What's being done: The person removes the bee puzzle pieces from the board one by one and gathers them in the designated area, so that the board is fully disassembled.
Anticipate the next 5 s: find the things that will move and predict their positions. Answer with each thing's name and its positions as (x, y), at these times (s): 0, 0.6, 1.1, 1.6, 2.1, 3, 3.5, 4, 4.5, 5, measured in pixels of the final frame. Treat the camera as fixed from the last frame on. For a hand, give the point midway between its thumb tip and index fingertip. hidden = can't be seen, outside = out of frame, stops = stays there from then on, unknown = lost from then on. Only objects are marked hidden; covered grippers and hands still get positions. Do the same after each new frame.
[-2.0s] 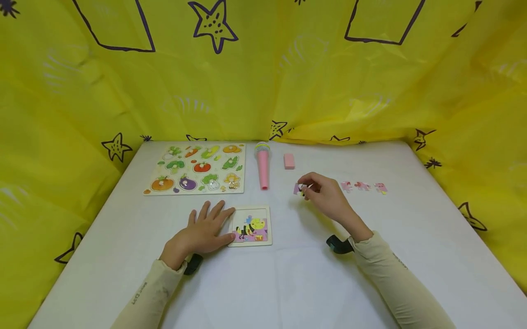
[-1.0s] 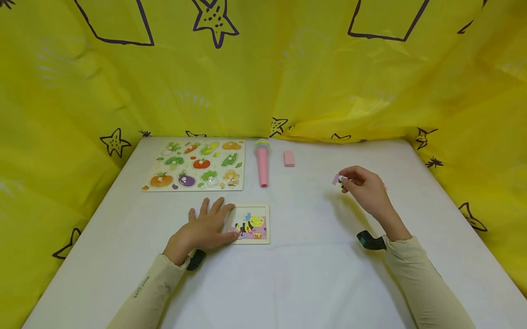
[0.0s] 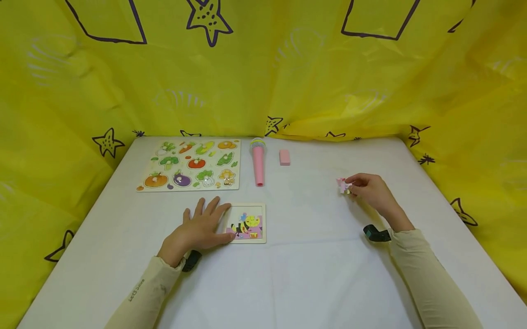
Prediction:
right hand: (352, 186) (354, 191) (357, 196) (357, 195) (328, 185) (256, 215) (249, 223) (248, 223) (246, 221) (249, 218)

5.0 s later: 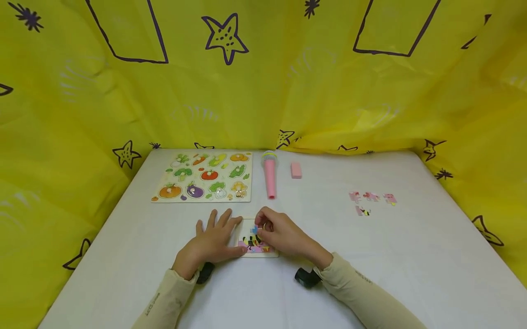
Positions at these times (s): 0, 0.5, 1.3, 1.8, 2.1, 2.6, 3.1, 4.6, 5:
blue bee wing puzzle piece: (255, 234) (283, 215) (362, 198) (377, 199) (383, 202) (377, 209) stops
right hand: (261, 230) (287, 210) (367, 190) (384, 192) (389, 197) (383, 208) (384, 210) (278, 224) (268, 236)

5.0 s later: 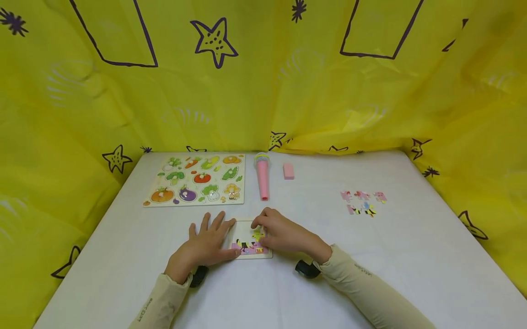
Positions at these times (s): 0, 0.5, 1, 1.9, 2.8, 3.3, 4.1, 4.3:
yellow bee head puzzle piece: (258, 236) (258, 235) (259, 235) (260, 231) (309, 212) (337, 207) (380, 203) (384, 204)
right hand: (261, 237) (260, 240) (261, 240) (264, 226) (314, 210) (343, 203) (386, 198) (390, 199)

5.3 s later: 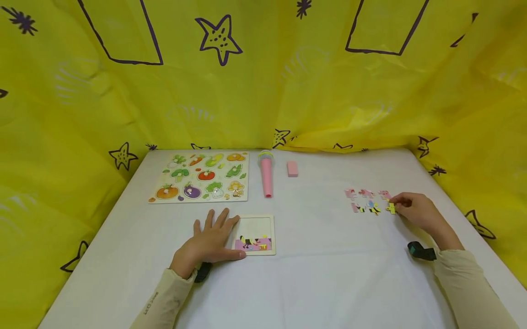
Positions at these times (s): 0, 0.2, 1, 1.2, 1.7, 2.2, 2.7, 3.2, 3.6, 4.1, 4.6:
right hand: (400, 206) (399, 208) (383, 198) (362, 196) (312, 205) (273, 222) (252, 237) (247, 241) (246, 242) (245, 240) (249, 233)

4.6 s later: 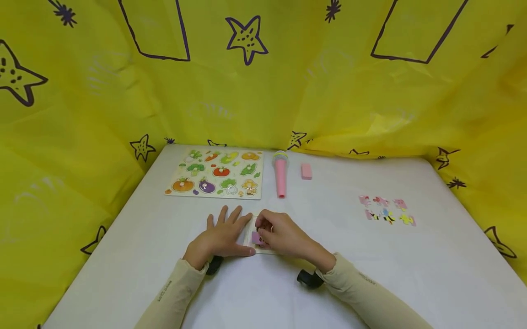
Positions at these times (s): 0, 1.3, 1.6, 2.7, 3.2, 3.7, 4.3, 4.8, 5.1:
pink corner puzzle piece with bee stripe: (257, 238) (370, 221) (381, 222) (379, 229) stops
right hand: (262, 232) (372, 215) (385, 218) (384, 228) (379, 223) (330, 219) (287, 233) (273, 239) (272, 242)

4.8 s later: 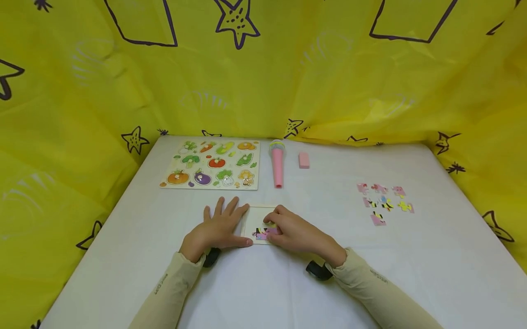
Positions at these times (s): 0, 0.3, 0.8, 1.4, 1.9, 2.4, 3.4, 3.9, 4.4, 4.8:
pink edge puzzle piece with bee legs: (261, 235) (261, 234) (261, 234) (261, 235) (263, 234) (261, 230) (300, 210) (375, 202) (409, 208) (403, 211)
right hand: (271, 231) (270, 234) (270, 236) (269, 236) (270, 236) (271, 231) (310, 210) (380, 201) (418, 205) (415, 209)

